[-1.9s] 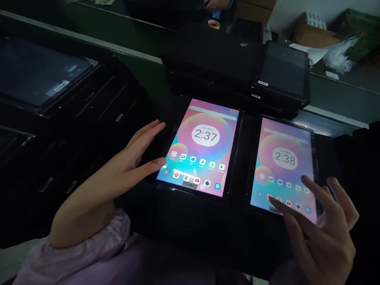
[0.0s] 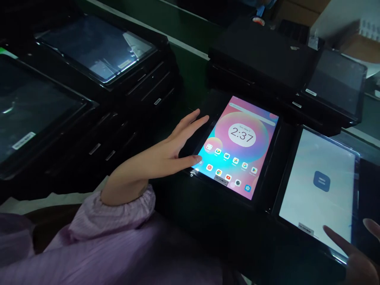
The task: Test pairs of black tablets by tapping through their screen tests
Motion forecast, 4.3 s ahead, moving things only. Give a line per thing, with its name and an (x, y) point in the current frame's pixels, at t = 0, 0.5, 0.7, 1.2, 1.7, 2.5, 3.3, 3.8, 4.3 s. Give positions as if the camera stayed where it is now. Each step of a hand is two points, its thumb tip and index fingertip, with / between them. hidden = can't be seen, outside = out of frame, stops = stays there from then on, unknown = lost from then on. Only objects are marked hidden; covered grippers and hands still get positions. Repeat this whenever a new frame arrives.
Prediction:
left hand: (205, 158)/(209, 115) (207, 161)/(212, 117) (205, 157)/(207, 114) (216, 125)/(217, 111) (212, 123)/(215, 110) (215, 126)/(218, 113) (217, 125)/(222, 116) (217, 127)/(222, 115) (222, 118)/(224, 104)

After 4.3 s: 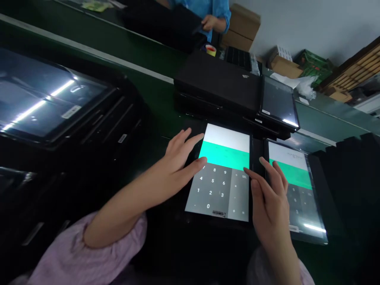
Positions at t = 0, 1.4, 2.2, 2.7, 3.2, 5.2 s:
left hand: (206, 153)/(203, 133) (207, 165)/(205, 125) (206, 147)/(200, 117) (214, 144)/(210, 119) (206, 140)/(202, 123) (201, 135)/(196, 128)
right hand: (254, 182)/(242, 172) (245, 173)/(236, 165) (245, 171)/(236, 161) (317, 202)/(301, 190) (349, 213)/(325, 201) (329, 192)/(316, 190)

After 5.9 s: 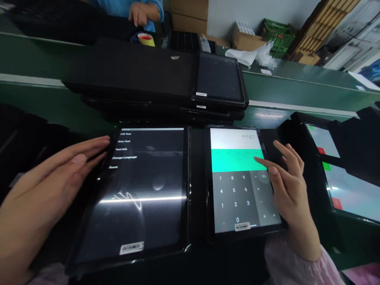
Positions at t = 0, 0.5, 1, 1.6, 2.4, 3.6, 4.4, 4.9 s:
left hand: (94, 152)/(106, 141) (94, 153)/(106, 143) (97, 156)/(106, 145) (102, 157)/(108, 147) (94, 161)/(103, 148) (93, 164)/(104, 152) (95, 161)/(107, 149) (95, 159)/(107, 150)
right hand: (267, 168)/(253, 159) (267, 170)/(250, 160) (270, 172)/(251, 160) (268, 171)/(251, 157) (269, 171)/(253, 155) (284, 172)/(265, 175) (269, 166)/(253, 159) (273, 164)/(259, 157)

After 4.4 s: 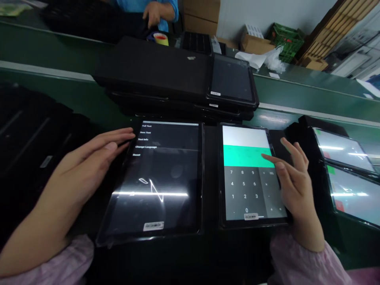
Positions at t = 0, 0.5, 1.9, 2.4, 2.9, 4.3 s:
left hand: (126, 146)/(133, 138) (125, 144)/(133, 139) (118, 144)/(131, 137) (118, 144)/(131, 138) (117, 147)/(130, 139) (119, 147)/(133, 139)
right hand: (277, 163)/(261, 157) (281, 161)/(267, 156) (271, 165)/(261, 159) (273, 166)/(262, 160) (288, 179)/(275, 174) (292, 186)/(275, 176)

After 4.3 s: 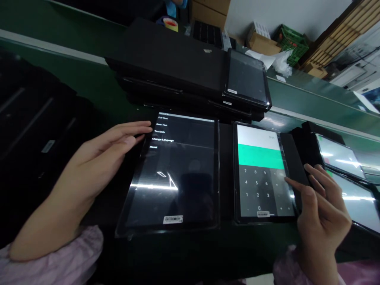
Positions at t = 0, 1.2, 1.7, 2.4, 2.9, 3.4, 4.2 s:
left hand: (140, 138)/(151, 130) (139, 138)/(152, 130) (139, 138)/(152, 131) (139, 137)/(151, 130) (140, 129)/(147, 117) (162, 122)/(161, 100) (160, 124)/(165, 103)
right hand: (304, 188)/(287, 177) (294, 164)/(281, 160) stops

